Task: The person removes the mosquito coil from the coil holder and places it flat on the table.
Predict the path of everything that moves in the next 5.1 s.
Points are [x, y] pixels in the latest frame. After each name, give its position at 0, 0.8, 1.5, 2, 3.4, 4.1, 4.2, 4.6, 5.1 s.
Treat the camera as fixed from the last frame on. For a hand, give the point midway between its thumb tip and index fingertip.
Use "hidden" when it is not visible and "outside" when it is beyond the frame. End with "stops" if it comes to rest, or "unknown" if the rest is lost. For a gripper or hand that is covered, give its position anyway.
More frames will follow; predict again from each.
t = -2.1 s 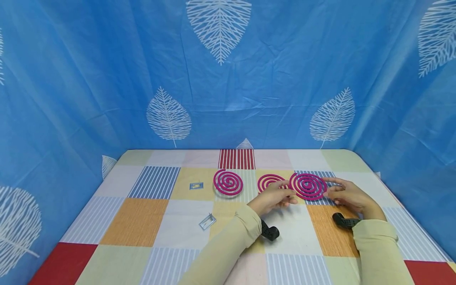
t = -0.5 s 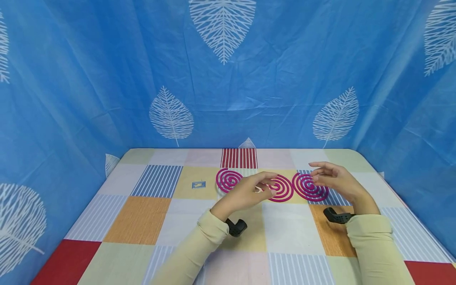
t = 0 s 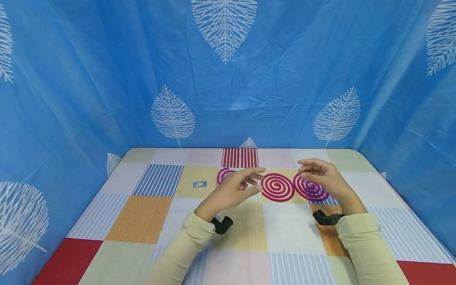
left hand: [266, 179] [241, 173] [225, 170] [218, 173] [220, 184] [220, 179] [219, 178] [220, 177] [219, 173]
right hand: [302, 169] [284, 174] [269, 175] [262, 173] [249, 178] [245, 180] [245, 180] [246, 177] [246, 171]

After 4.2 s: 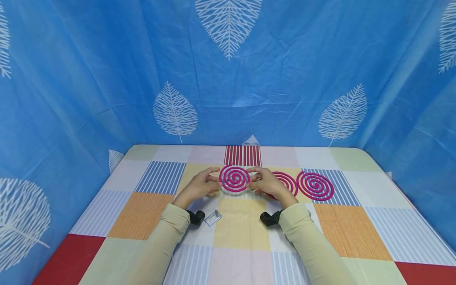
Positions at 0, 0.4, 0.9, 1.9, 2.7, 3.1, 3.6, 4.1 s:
pink spiral mosquito coil: [234, 178] [234, 176] [234, 170] [237, 165] [244, 166] [250, 169] [259, 179] [268, 188]
left hand: [222, 177] [222, 176] [222, 172] [228, 165] [235, 167] [241, 171] [250, 179] [259, 187]
right hand: [248, 179] [248, 175] [249, 170] [252, 165] [260, 166] [265, 170] [274, 179] [284, 187]

